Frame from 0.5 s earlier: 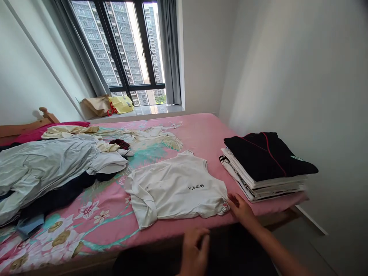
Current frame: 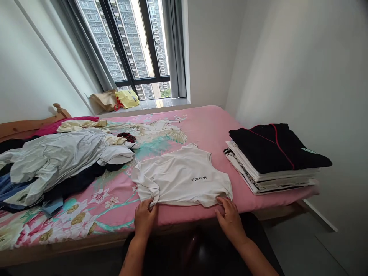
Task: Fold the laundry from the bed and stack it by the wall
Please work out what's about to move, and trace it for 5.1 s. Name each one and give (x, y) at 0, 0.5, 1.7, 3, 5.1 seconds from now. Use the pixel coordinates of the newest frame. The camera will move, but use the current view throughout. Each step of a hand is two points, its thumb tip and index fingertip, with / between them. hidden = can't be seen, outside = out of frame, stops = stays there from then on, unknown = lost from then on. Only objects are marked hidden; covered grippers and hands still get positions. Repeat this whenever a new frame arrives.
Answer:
white T-shirt with crest logo: (181, 178) (181, 182) (175, 186) hidden (187, 209)
left hand: (157, 203)/(154, 199) (155, 207)/(150, 208) (128, 217)/(125, 213) (150, 226)/(152, 240) (173, 234)/(176, 244)
right hand: (217, 208)/(216, 199) (217, 212)/(217, 200) (207, 207)/(209, 210) unknown

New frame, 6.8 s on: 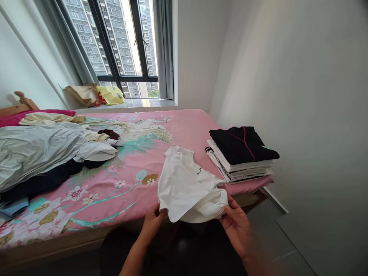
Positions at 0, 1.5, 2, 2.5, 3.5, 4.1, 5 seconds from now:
white T-shirt with crest logo: (189, 188) (168, 186) (171, 141) (195, 167) (162, 183) stops
right hand: (226, 204)/(225, 193) (246, 113)/(243, 121) (306, 52)/(271, 74) unknown

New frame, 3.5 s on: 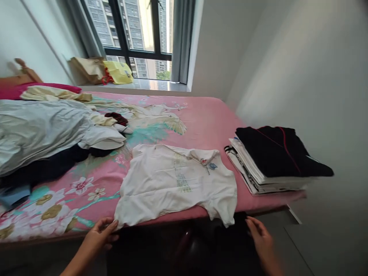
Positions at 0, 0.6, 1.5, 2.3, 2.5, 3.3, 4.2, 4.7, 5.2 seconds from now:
white T-shirt with crest logo: (175, 182) (173, 182) (174, 179) hidden hidden (181, 153) (177, 176) (176, 177) (173, 177)
right hand: (248, 219)/(247, 216) (236, 225)/(234, 220) (231, 217)/(224, 213) unknown

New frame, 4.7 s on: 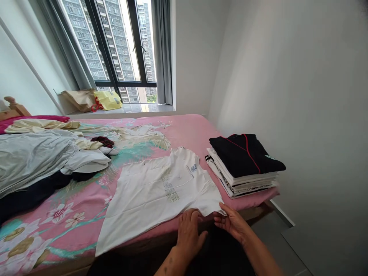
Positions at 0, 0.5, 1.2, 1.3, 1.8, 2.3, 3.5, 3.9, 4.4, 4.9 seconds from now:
left hand: (204, 232)/(202, 216) (200, 223)/(205, 222) (127, 205)/(124, 198) (128, 206)/(125, 198) (129, 205)/(125, 198) (128, 205)/(125, 199) (127, 209)/(125, 201) (120, 170)/(119, 168) (125, 167)/(124, 165) (123, 166)/(124, 166)
right hand: (218, 203)/(216, 208) (221, 208)/(221, 215) (207, 171)/(206, 171) (206, 170)/(206, 171) (210, 170)/(210, 168) (200, 180)/(202, 173) (185, 166)/(189, 161) stops

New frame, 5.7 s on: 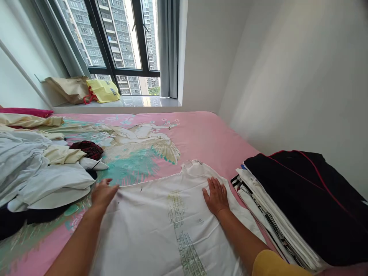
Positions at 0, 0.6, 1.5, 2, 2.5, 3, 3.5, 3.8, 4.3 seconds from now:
white T-shirt with crest logo: (173, 234) (173, 219) (170, 216) (169, 216) (169, 212) (168, 212) (167, 211) (167, 211) (166, 206)
left hand: (124, 181)/(120, 180) (190, 181)/(190, 182) (189, 180)/(189, 181) (187, 177)/(188, 179) (182, 173)/(180, 170) (180, 171)/(181, 172) (179, 171)/(180, 173) (179, 171)/(180, 172) (188, 176)/(188, 176)
right hand: (205, 189)/(209, 179) (206, 188)/(208, 179) (195, 156)/(197, 157) (195, 158)/(192, 159) unknown

